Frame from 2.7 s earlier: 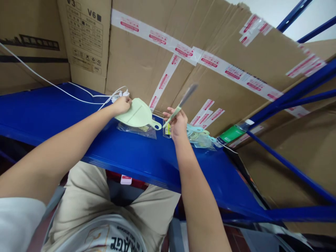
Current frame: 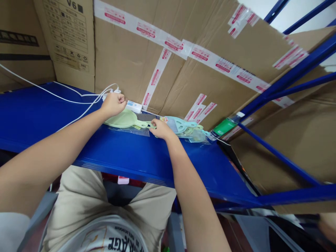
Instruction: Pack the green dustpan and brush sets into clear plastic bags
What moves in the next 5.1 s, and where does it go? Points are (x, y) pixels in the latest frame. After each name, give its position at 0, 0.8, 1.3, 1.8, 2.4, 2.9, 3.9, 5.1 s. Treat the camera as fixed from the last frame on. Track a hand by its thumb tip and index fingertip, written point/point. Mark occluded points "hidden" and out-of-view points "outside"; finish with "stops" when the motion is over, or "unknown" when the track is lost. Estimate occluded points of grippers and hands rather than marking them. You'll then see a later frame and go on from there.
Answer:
green dustpan: (124, 120) (124, 120) (124, 120) (124, 120) (122, 123) (126, 123) (135, 103) (117, 90)
green hand brush with grey bristles: (149, 122) (159, 114) (140, 107) (131, 111) (128, 121) (131, 122) (138, 105) (121, 92)
left hand: (125, 101)/(118, 103) (119, 103)/(117, 104) (122, 86)/(128, 100) (125, 109)/(127, 104) (122, 119)/(121, 113) (125, 118)/(132, 117) (135, 102)/(136, 100) (117, 91)/(115, 86)
right hand: (150, 130)/(148, 126) (157, 123)/(158, 119) (146, 123)/(147, 116) (141, 122)/(138, 115) (138, 122)/(140, 119) (140, 124)/(139, 122) (150, 112)/(152, 110) (143, 126)/(147, 127)

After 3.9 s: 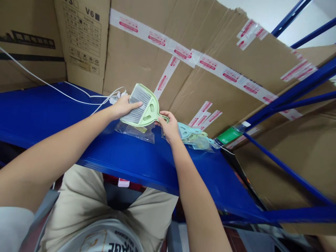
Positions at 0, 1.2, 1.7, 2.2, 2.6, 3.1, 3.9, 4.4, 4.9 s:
green dustpan: (142, 106) (126, 93) (129, 96) (129, 98) (130, 102) (136, 105) (141, 108) (141, 108) (147, 113)
green hand brush with grey bristles: (144, 109) (128, 95) (131, 98) (131, 100) (132, 104) (137, 107) (143, 110) (142, 111) (149, 114)
clear plastic bag: (135, 130) (135, 130) (135, 128) (153, 124) (160, 121) (155, 120) (155, 118) (152, 119) (149, 117)
left hand: (142, 105)/(143, 103) (126, 94)/(124, 89) (127, 96)/(126, 92) (128, 98)/(127, 94) (129, 102)/(128, 98) (134, 103)/(134, 100) (137, 105)/(139, 104) (137, 105)/(137, 103) (137, 108)/(135, 106)
right hand: (156, 116)/(158, 114) (148, 130)/(152, 130) (149, 131)/(151, 129) (164, 123)/(168, 120) (171, 122)/(176, 120) (166, 119)/(171, 118) (164, 119)/(169, 115) (161, 118)/(166, 117) (166, 118)/(171, 117)

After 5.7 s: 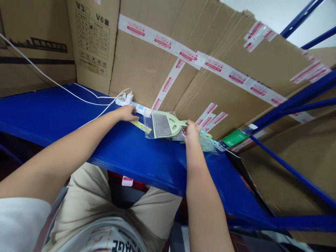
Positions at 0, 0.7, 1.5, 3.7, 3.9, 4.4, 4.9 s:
green dustpan: (166, 125) (168, 128) (151, 134) stops
green hand brush with grey bristles: (168, 125) (169, 128) (152, 134) stops
clear plastic bag: (162, 125) (164, 128) (156, 134) (156, 134) (156, 134) (151, 136) (147, 134)
yellow barcode label card: (141, 126) (142, 127) (149, 124) (147, 121) (139, 120) (140, 118) (137, 115)
left hand: (137, 120)/(135, 117) (138, 124)/(138, 119) (155, 107)/(150, 108) (153, 112)/(151, 113) (149, 112)/(146, 112) (145, 111)/(142, 111) (145, 112)/(144, 112)
right hand: (185, 119)/(189, 122) (187, 123)/(190, 123) (158, 115)/(157, 119) (207, 98)/(206, 93) (164, 123)/(167, 123) (142, 132)/(145, 129) (145, 133)/(145, 127)

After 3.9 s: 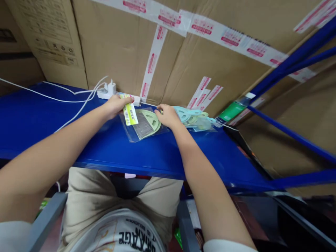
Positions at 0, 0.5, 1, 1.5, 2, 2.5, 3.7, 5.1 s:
clear plastic bag: (143, 125) (140, 128) (137, 127) (136, 128) (137, 128) (137, 129) (141, 126) (143, 124)
yellow barcode label card: (130, 112) (130, 111) (126, 107) (122, 117) (121, 123) (127, 129) (140, 126) (140, 124)
left hand: (139, 102)/(136, 102) (134, 102)/(131, 102) (134, 102)/(133, 102) (137, 119)/(131, 115) (132, 121)/(132, 118) (134, 126)/(137, 123) (143, 123)/(141, 109) (141, 121)/(141, 110)
right hand: (158, 111)/(160, 110) (135, 125)/(137, 121) (139, 125)/(138, 119) (142, 122)/(143, 118) (138, 128)/(139, 121) (141, 122)/(141, 117) (143, 119)/(145, 115) (161, 115)/(162, 122)

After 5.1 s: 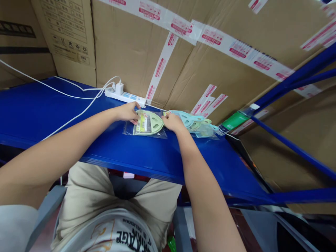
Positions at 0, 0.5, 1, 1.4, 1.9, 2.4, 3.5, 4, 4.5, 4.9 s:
green dustpan: (149, 123) (148, 123) (148, 124) (148, 123) (148, 123) (148, 123) (148, 123) (152, 122) (164, 118) (169, 118)
green hand brush with grey bristles: (151, 124) (150, 124) (150, 124) (150, 123) (150, 124) (150, 124) (150, 124) (154, 123) (166, 119) (171, 118)
clear plastic bag: (144, 124) (143, 124) (144, 124) (143, 124) (143, 124) (144, 125) (143, 124) (146, 123) (159, 118) (164, 118)
yellow barcode label card: (141, 124) (142, 120) (143, 124) (144, 123) (143, 123) (143, 125) (144, 123) (149, 122) (161, 118) (166, 117)
left hand: (142, 121)/(142, 110) (140, 116)/(140, 108) (142, 123)/(142, 110) (139, 120)/(143, 110) (143, 116)/(140, 108) (144, 119)/(143, 112) (135, 117)/(136, 110) (131, 116)/(133, 112) (133, 114)/(134, 112) (134, 115)/(134, 113)
right hand: (162, 117)/(162, 123) (160, 118)/(161, 124) (160, 118)/(160, 123) (160, 118)/(160, 123) (160, 118)/(160, 123) (160, 118)/(160, 123) (164, 118)/(164, 123) (169, 123)/(168, 119) (183, 119)/(180, 114) (196, 113)/(192, 109)

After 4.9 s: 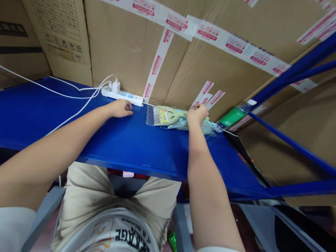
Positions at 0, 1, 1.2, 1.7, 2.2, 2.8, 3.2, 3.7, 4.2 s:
right hand: (193, 111)/(189, 107) (140, 120)/(143, 120) (142, 120)/(145, 119) (143, 117)/(140, 114) (150, 114)/(146, 113) (171, 109)/(167, 108) (184, 110)/(181, 107) (189, 112)/(186, 111) (184, 113)/(184, 109)

